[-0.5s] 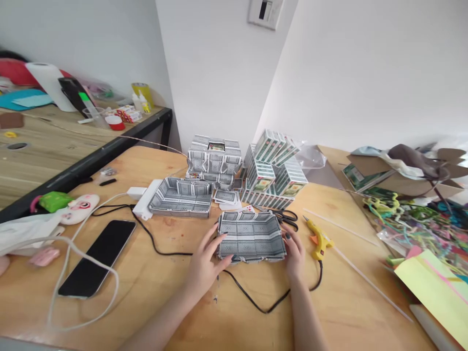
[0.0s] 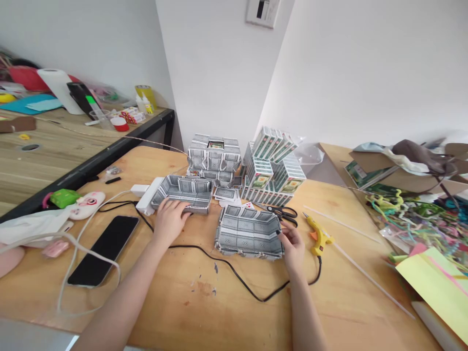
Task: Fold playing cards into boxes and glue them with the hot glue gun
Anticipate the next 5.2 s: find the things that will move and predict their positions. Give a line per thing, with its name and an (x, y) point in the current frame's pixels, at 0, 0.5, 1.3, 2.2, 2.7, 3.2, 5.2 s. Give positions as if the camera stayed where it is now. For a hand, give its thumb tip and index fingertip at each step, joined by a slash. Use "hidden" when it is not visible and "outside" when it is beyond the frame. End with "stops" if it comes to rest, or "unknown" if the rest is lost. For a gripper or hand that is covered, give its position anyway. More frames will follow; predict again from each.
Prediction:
playing-card tray with latches: (249, 232) (248, 233) (248, 231) (207, 193) (203, 195) (211, 185) (187, 193)
plain playing-card tray: (184, 193) (183, 195) (184, 195) (142, 184) (145, 196) (175, 197) (271, 241)
folded playing-card strip: hidden hidden (188, 201) (155, 196) (156, 207) (182, 207) (275, 254)
left hand: (190, 212)/(191, 206) (187, 211)/(182, 196) (189, 217)/(191, 218) (154, 213)/(151, 213) (153, 222)/(150, 222) (181, 223)/(180, 224) (231, 205)/(232, 198)
right hand: (280, 233)/(281, 224) (279, 232)/(281, 225) (275, 240)/(272, 232) (226, 203)/(222, 200) (220, 215)/(217, 202) (216, 211)/(215, 207) (300, 236)/(293, 237)

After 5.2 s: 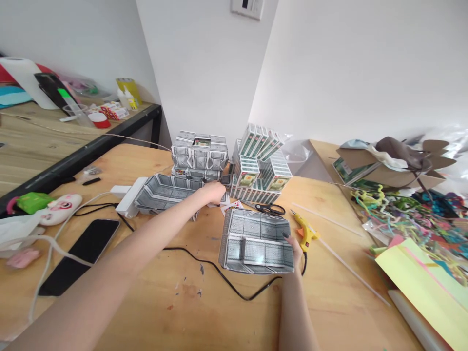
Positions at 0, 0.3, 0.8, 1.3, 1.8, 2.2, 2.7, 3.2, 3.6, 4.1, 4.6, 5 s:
plain playing-card tray: (257, 241) (252, 248) (241, 241) (247, 241) (245, 240) (238, 241) (246, 233) (236, 223) (239, 233) (240, 233) (240, 235) (238, 230)
folded playing-card strip: (262, 253) (256, 257) (246, 251) (254, 249) (253, 252) (184, 179) hidden hidden hidden hidden hidden hidden
left hand: (219, 204)/(220, 198) (221, 210)/(221, 199) (233, 197)/(233, 198) (241, 257)/(243, 239) (236, 256)/(242, 250) (171, 184)/(176, 175) (220, 224)/(222, 215) (217, 219)/(215, 209) (220, 244)/(217, 214) (215, 245)/(210, 217) (215, 255)/(213, 223) (214, 243)/(209, 216)
right hand: (286, 234)/(279, 235) (277, 237)/(277, 238) (269, 234)/(267, 217) (266, 232)/(264, 221) (267, 231)/(264, 220) (267, 231)/(264, 220) (275, 229)/(270, 217) (274, 229)/(275, 224) (252, 230)/(249, 227) (263, 233)/(260, 231) unknown

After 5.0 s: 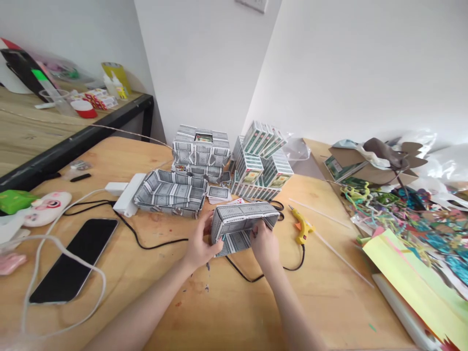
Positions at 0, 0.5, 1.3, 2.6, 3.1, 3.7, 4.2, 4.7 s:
plain playing-card tray: (243, 226) (238, 226) (248, 246) (239, 262) (242, 245) (245, 224) (243, 217) (241, 216)
king of diamonds playing card: hidden hidden (219, 194) (254, 196) (268, 196) (289, 197) (279, 195) (279, 196)
left hand: (221, 240)/(214, 213) (220, 234)/(213, 211) (215, 243)/(223, 221) (218, 226)/(223, 226) unknown
right hand: (256, 232)/(253, 231) (229, 134)/(223, 127) (231, 200)/(224, 195) (259, 194)/(256, 197) unknown

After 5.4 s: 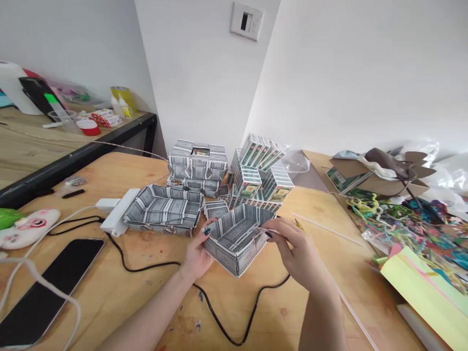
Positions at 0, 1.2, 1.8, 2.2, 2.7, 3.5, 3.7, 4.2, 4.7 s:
plain playing-card tray: (238, 237) (236, 239) (235, 239) (236, 244) (234, 244) (242, 250) (240, 251) (238, 256) (239, 256)
king of diamonds playing card: (265, 231) (251, 241) (247, 252) (245, 256) (242, 256) (234, 235) (233, 232) (239, 235) (239, 234)
left hand: (210, 231)/(214, 218) (210, 228)/(216, 217) (214, 229)/(219, 218) (217, 230)/(224, 220) (218, 228)/(224, 219) (218, 224)/(227, 219) (219, 224)/(232, 225) (223, 227)/(235, 229) (225, 226)/(235, 228)
right hand: (274, 235)/(259, 233) (274, 241)/(257, 238) (276, 256)/(251, 253) (267, 259)/(253, 262) (255, 248)/(246, 256) (234, 279)/(239, 226) (235, 269)/(238, 225) (245, 240)/(240, 224) (244, 242)/(239, 225)

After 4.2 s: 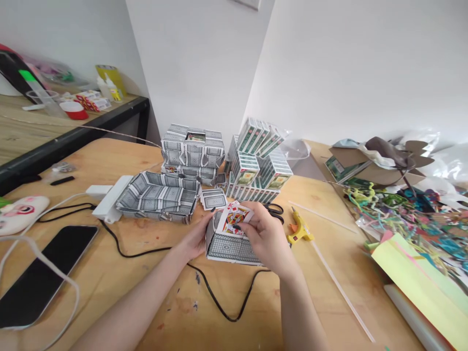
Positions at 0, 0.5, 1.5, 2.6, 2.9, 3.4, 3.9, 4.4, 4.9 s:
plain playing-card tray: (234, 242) (235, 242) (237, 233) (241, 221) (241, 222) (240, 223) (241, 222) (241, 223) (243, 226)
king of diamonds playing card: (235, 221) (235, 220) (237, 210) (226, 194) (227, 195) (228, 199) (227, 212) (227, 214) (226, 229)
left hand: (219, 214)/(231, 216) (221, 213)/(232, 215) (213, 215)/(216, 211) (219, 206)/(219, 212) (225, 234)/(229, 206) (224, 236)/(230, 203) (224, 236)/(224, 210) (224, 238)/(221, 212) (223, 243)/(220, 222)
right hand: (241, 225)/(236, 210) (240, 227)/(235, 211) (232, 251)/(243, 202) (223, 238)/(228, 215) (225, 235)/(230, 218) (227, 235)/(229, 218) (229, 235)/(233, 215) (227, 236)/(229, 212) (228, 243)/(228, 213)

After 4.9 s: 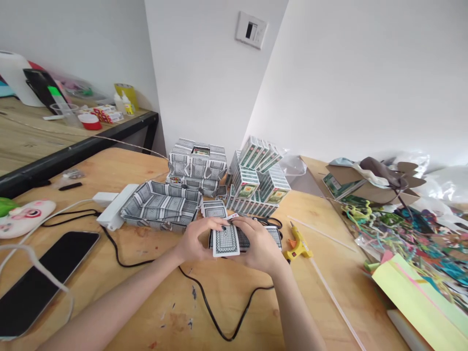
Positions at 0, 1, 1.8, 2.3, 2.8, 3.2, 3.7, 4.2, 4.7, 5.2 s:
plain playing-card tray: (243, 238) (244, 236) (247, 242) (237, 223) (242, 227) (241, 227) (242, 227) (241, 229) (247, 239) (248, 242)
king of diamonds playing card: (226, 241) (223, 236) (224, 247) (222, 251) (221, 250) (222, 250) (222, 252) (224, 247) (231, 237) (232, 231)
left hand: (223, 255)/(221, 233) (206, 227)/(220, 220) (226, 231)/(209, 233) unknown
right hand: (228, 255)/(229, 224) (231, 245)/(226, 228) (245, 254)/(232, 232) (238, 239)/(230, 239) (236, 243)/(228, 246) (237, 244)/(227, 242) (238, 244)/(228, 238) (240, 237)/(235, 236) (240, 252)/(238, 226) (235, 245)/(233, 224)

